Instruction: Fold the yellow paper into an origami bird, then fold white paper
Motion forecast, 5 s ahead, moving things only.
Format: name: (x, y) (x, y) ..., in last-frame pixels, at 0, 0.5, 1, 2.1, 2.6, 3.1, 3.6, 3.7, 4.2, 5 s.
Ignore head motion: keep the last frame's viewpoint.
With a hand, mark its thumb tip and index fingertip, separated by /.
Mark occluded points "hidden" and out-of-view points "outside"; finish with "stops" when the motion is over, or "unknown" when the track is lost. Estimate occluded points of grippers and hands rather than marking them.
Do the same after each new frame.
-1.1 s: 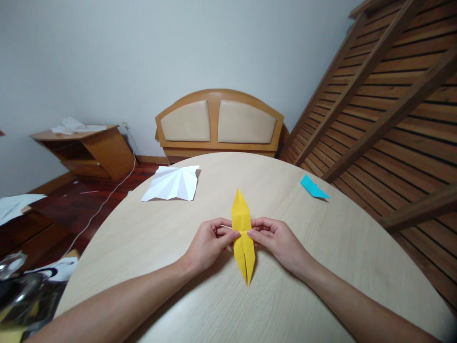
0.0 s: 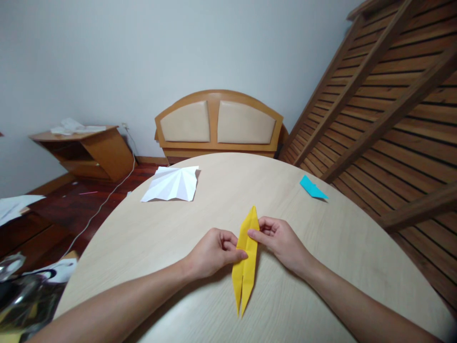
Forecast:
yellow origami paper: (246, 257) (247, 263) (243, 261) (239, 241) (245, 241) (247, 252) (247, 251) (248, 251) (251, 256) (250, 255)
left hand: (254, 256)/(242, 256) (256, 264)/(242, 260) (254, 254)/(243, 257) (234, 237)/(237, 240) (239, 247)/(241, 246) (238, 254)/(244, 250) (235, 254)/(241, 252) (237, 256)/(241, 252) (239, 263)/(252, 253) (239, 263)/(253, 254)
right hand: (245, 233)/(247, 233) (245, 237)/(243, 233) (246, 233)/(246, 230) (256, 231)/(252, 225) (251, 247)/(249, 248) (260, 252)/(247, 253) (259, 253)/(249, 250) (254, 248)/(245, 244) (254, 255)/(238, 233) (250, 243)/(241, 214)

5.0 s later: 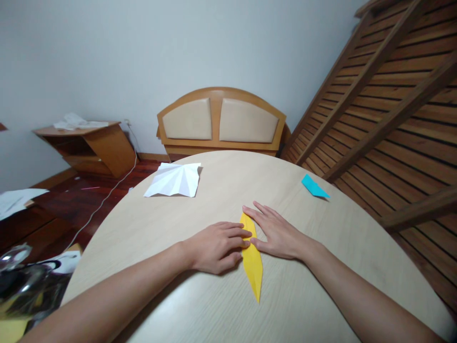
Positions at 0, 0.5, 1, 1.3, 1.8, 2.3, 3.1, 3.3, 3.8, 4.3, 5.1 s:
left hand: (240, 258)/(253, 250) (237, 256)/(253, 247) (236, 254)/(251, 245) (234, 251)/(249, 242) (241, 248)/(243, 246) (240, 248)/(240, 248) (238, 248)/(240, 245) (240, 248)/(241, 247) (238, 236)/(242, 226) (237, 236)/(245, 211) (244, 243)/(248, 241)
right hand: (251, 240)/(242, 211) (256, 240)/(245, 223) (255, 239)/(245, 224) (259, 242)/(249, 241) (262, 247)/(252, 247) (261, 245)/(251, 246) (259, 243)/(252, 245) (259, 243)/(253, 246) (253, 235)/(253, 241) (251, 232)/(251, 234) (250, 230)/(246, 228)

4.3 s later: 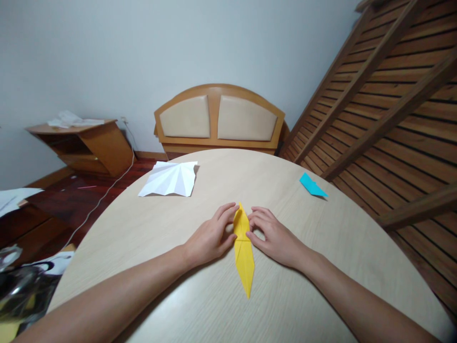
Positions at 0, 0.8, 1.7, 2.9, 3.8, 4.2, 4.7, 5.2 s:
yellow origami paper: (243, 244) (244, 246) (242, 247) (240, 235) (249, 252) (249, 261) (242, 247) (240, 230)
left hand: (233, 236)/(241, 211) (240, 244)/(245, 241) (233, 246)/(245, 239) (231, 231)/(236, 232) (233, 241)/(243, 238) (232, 248)/(244, 243) (234, 244)/(244, 241) (235, 241)/(242, 237)
right hand: (247, 232)/(247, 234) (246, 230)/(242, 228) (248, 241)/(240, 230) (248, 245)/(240, 229) (257, 239)/(246, 237) (260, 244)/(250, 247) (257, 244)/(245, 243) (250, 237)/(245, 237)

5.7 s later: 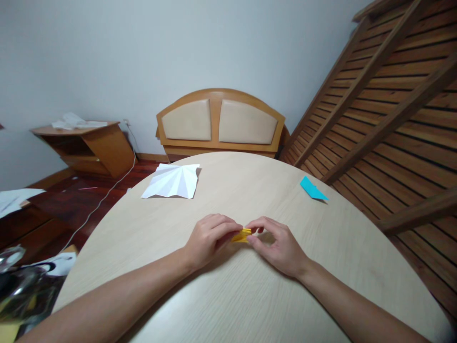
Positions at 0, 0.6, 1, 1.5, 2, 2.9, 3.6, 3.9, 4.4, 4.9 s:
yellow origami paper: (242, 234) (241, 240) (244, 228) (246, 229) (246, 229) (247, 229) (244, 227) (244, 225) (248, 238) (248, 235)
left hand: (237, 232)/(243, 230) (237, 230)/(239, 226) (243, 254)/(252, 250) (239, 250)/(249, 248) (243, 244)/(243, 240) (238, 239)/(238, 247) (243, 245)/(244, 230) (242, 242)/(238, 223) (242, 244)/(241, 244) (241, 243)/(245, 245)
right hand: (248, 236)/(245, 232) (245, 231)/(246, 236) (251, 233)/(259, 245) (252, 239)/(248, 239) (249, 242)/(247, 237) (248, 245)/(241, 239) (250, 243)/(248, 239) (251, 238)/(249, 211) (255, 241)/(251, 244) (254, 241)/(252, 244)

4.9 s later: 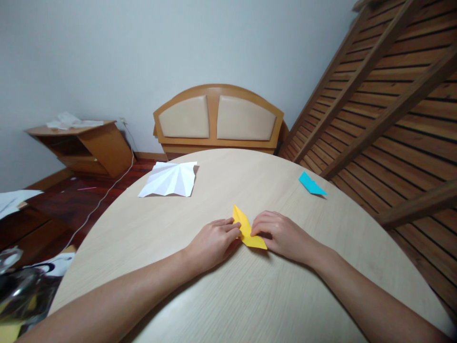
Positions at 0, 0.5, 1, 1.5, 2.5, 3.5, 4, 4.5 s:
yellow origami paper: (246, 232) (245, 223) (242, 221) (240, 220) (237, 220) (241, 217) stops
left hand: (239, 239)/(243, 241) (239, 235)/(240, 237) (237, 235)/(234, 238) (236, 231)/(234, 231) (235, 230)/(236, 219) (234, 228)/(230, 211) (237, 226)/(234, 220) (235, 225)/(234, 221)
right hand: (252, 237)/(250, 240) (247, 233)/(247, 232) (244, 232)/(245, 234) (242, 229)/(241, 226) (241, 229)/(239, 223) (243, 229)/(241, 205) (241, 226)/(241, 214) (241, 228)/(241, 221)

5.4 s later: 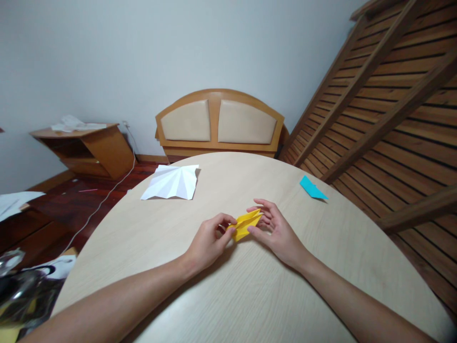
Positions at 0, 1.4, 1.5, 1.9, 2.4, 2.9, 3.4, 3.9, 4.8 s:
yellow origami paper: (245, 225) (246, 240) (244, 238) (242, 223) (240, 222) (240, 224) (240, 227) (240, 224) (238, 218)
left hand: (234, 228)/(237, 225) (238, 232)/(245, 235) (237, 229)/(243, 232) (234, 221)/(236, 217) (240, 228)/(233, 226) (241, 227)/(231, 232) (238, 225)/(229, 234) (243, 229)/(237, 227) (245, 231)/(238, 228)
right hand: (249, 227)/(252, 204) (247, 229)/(248, 234) (248, 227)/(247, 228) (242, 230)/(246, 212) (245, 228)/(246, 215) (244, 229)/(245, 222) (243, 233)/(244, 227) (243, 230)/(245, 222) (240, 234)/(244, 223)

